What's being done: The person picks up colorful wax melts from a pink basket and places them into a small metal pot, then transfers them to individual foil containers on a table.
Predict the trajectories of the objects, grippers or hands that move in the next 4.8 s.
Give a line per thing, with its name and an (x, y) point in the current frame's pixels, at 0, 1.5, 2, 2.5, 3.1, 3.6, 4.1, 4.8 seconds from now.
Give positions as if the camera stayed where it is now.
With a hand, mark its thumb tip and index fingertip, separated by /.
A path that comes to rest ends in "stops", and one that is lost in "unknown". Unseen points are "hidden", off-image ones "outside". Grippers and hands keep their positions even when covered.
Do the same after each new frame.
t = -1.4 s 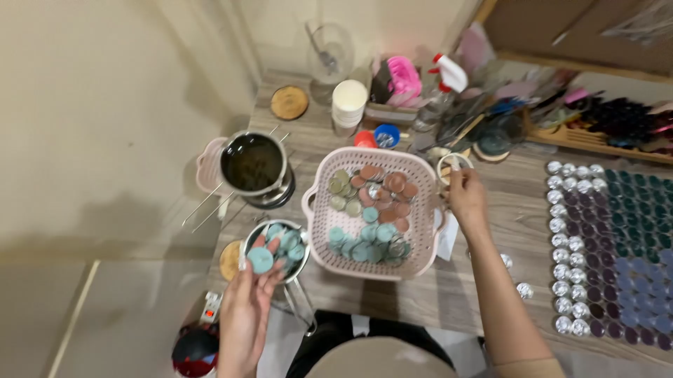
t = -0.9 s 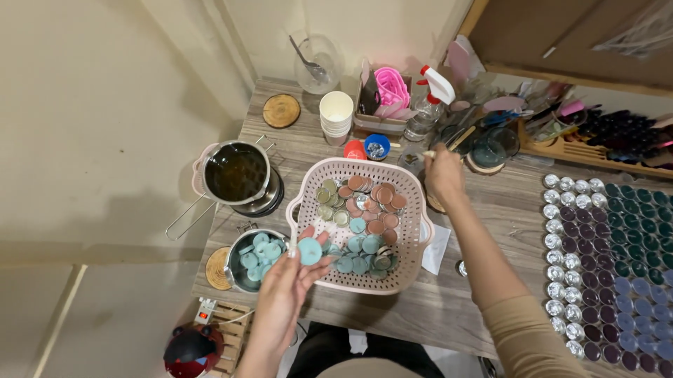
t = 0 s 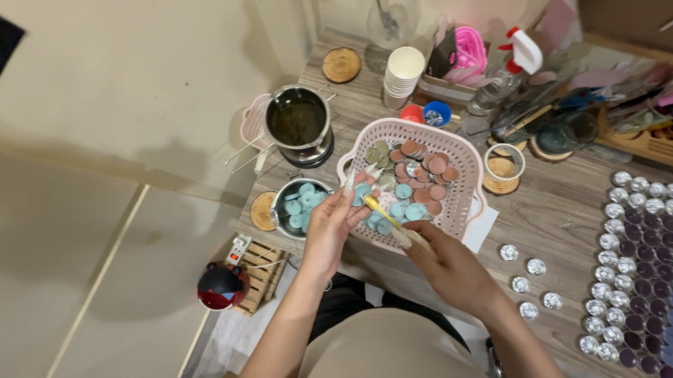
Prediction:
small gold spatula with cream handle: (391, 220) (320, 211) (321, 203) (311, 205) (310, 204) (312, 210) (314, 208) (309, 205)
teal wax disc: (361, 194) (303, 193) (308, 191) (297, 197) (296, 198) (298, 196) stops
foil tealight cup: (361, 196) (303, 195) (307, 193) (297, 199) (296, 200) (297, 197) stops
left hand: (350, 190)/(366, 175) (295, 191)/(312, 184) (300, 185)/(313, 178) (290, 186)/(300, 195) (287, 185)/(303, 195) (289, 187)/(309, 186) (293, 186)/(309, 183) (290, 186)/(304, 180)
right hand: (410, 247)/(404, 234) (330, 221)/(333, 227) (325, 208)/(330, 215) (320, 216)/(324, 218) (320, 218)/(323, 216) (314, 214)/(319, 230) (315, 212)/(315, 227) (313, 207)/(315, 214)

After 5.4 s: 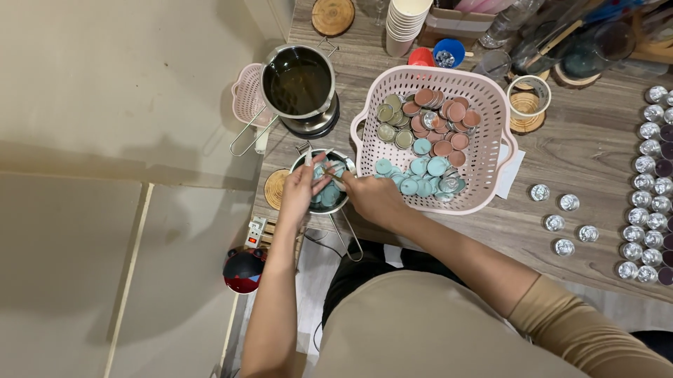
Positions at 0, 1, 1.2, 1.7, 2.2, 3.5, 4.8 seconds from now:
foil tealight cup: (318, 173) (314, 176) (313, 175) (311, 176) (311, 178) (300, 178) hidden
left hand: (308, 162)/(324, 158) (307, 158)/(321, 168) (306, 160)/(317, 168) (304, 159)/(314, 165) (305, 160)/(319, 177) (288, 159)/(296, 173) (302, 168)/(292, 175)
right hand: (347, 189)/(347, 182) (345, 188)/(344, 183) (345, 188)/(345, 183) (346, 186)/(354, 181) (340, 184)/(342, 176) (352, 178)/(342, 164) (346, 195)/(349, 188)

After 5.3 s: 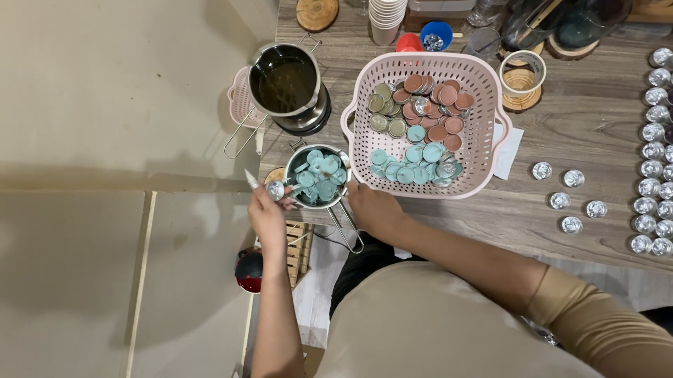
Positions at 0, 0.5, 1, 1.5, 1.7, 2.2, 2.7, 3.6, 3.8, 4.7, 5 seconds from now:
foil tealight cup: (276, 190) (269, 198) (274, 199) (301, 195) (370, 178) (525, 194) (609, 172) (590, 157) stops
left hand: (257, 185)/(277, 184) (248, 190)/(273, 199) (255, 186)/(277, 202) (286, 174)/(305, 199) (363, 156)/(365, 167) (560, 159)/(537, 189) (568, 168)/(558, 172) (416, 123)/(404, 135) (418, 124)/(405, 135) (432, 115)/(426, 126) (406, 151)/(399, 150)
right hand: (360, 207)/(357, 193) (333, 178)/(332, 164) (323, 173)/(320, 152) (341, 193)/(336, 175) (391, 180)/(392, 177) (567, 193)/(556, 187) (645, 170)/(643, 165) (644, 159)/(658, 146) (619, 169)/(627, 155) (574, 175)/(575, 162) (482, 139)/(492, 125)

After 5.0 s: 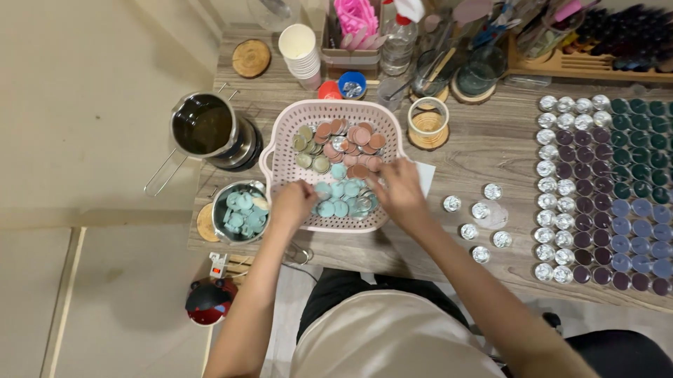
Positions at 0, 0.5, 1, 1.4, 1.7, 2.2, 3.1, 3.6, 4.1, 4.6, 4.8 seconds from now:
teal wax disc: hidden hidden (324, 177) (297, 176) (251, 184) (260, 187) (280, 194) (261, 202) hidden hidden hidden
foil tealight cup: hidden hidden (324, 179) (296, 178) (251, 186) (260, 189) (277, 194) (177, 207) (186, 225) (326, 193) (390, 214)
left hand: (315, 193)/(309, 192) (317, 222)/(306, 201) (273, 232)/(269, 217) (246, 199)/(248, 174) (232, 184)/(261, 177) (260, 198)/(246, 181) (257, 177)/(281, 190) (162, 212)/(176, 200) (189, 231)/(177, 224) (324, 206)/(314, 179) (386, 228)/(381, 196)
right hand: (370, 183)/(378, 169) (328, 182)/(337, 150) (321, 184)/(333, 172) (307, 178)/(307, 181) (272, 183)/(271, 187) (264, 201)/(275, 201) (287, 186)/(291, 200) (266, 198)/(272, 203) (268, 182)/(261, 203) (381, 179)/(364, 187) (404, 211)/(389, 212)

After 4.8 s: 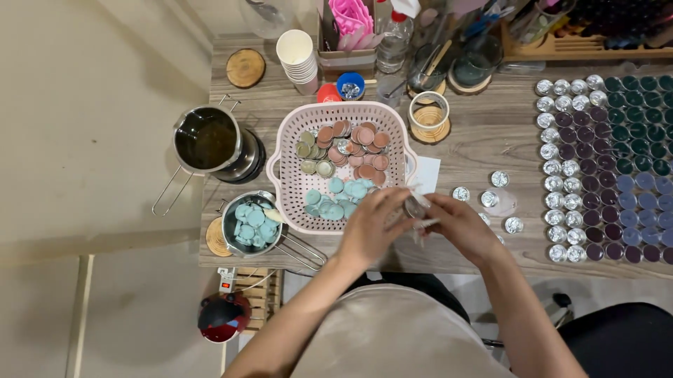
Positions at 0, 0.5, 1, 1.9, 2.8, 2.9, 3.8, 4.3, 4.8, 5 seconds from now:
foil tealight cup: (414, 207) (582, 170) outside outside (461, 159) stops
teal wax disc: hidden hidden hidden hidden hidden hidden hidden (372, 160) (355, 172) (341, 186)
foil tealight cup: hidden hidden hidden hidden hidden hidden hidden (371, 161) (355, 175) (340, 189)
left hand: (414, 221)/(406, 189) (390, 189)/(379, 166) (351, 179)/(333, 167) (372, 190)/(347, 164) (362, 192)/(340, 180) (362, 191)/(339, 175) (362, 172)/(348, 176) (361, 162)/(358, 160) (329, 174)/(346, 158) (314, 183)/(335, 177)
right hand: (427, 202)/(410, 206) (592, 136)/(583, 165) outside outside (470, 147)/(470, 142) (472, 144)/(475, 136) (569, 103)/(556, 142) (464, 139)/(456, 162) (373, 161)/(381, 154) (339, 175)/(339, 162)

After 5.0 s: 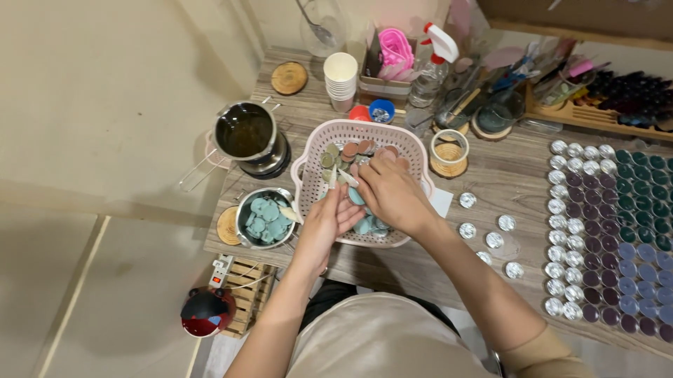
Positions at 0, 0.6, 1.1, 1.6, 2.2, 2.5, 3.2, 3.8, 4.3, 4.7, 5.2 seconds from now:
teal wax disc: (356, 195) (318, 201) (285, 207) (282, 205) hidden hidden hidden hidden hidden hidden hidden
foil tealight cup: (355, 197) (313, 204) (276, 209) (222, 215) (235, 227) (340, 226) (515, 228) (508, 223) (502, 219) stops
teal wax disc: hidden hidden hidden hidden (321, 197) (321, 197) (319, 198) (318, 198) (274, 207) (265, 213) hidden
left hand: (334, 187)/(352, 188) (304, 199)/(312, 192) (264, 198)/(283, 214) (203, 212)/(238, 213) (227, 235)/(231, 220) (324, 227)/(329, 207) (343, 192)/(335, 183) (319, 198)/(329, 193) (268, 216)/(266, 203) (247, 227)/(237, 208) (289, 216)/(284, 196)
right hand: (358, 184)/(360, 172) (314, 192)/(320, 205) (293, 196)/(288, 206) (285, 189)/(292, 202) (276, 217)/(272, 230) (351, 231)/(342, 234) (510, 221)/(515, 225) (496, 206)/(512, 200) (372, 222)/(377, 210) (340, 224)/(348, 216) (344, 198)/(349, 207)

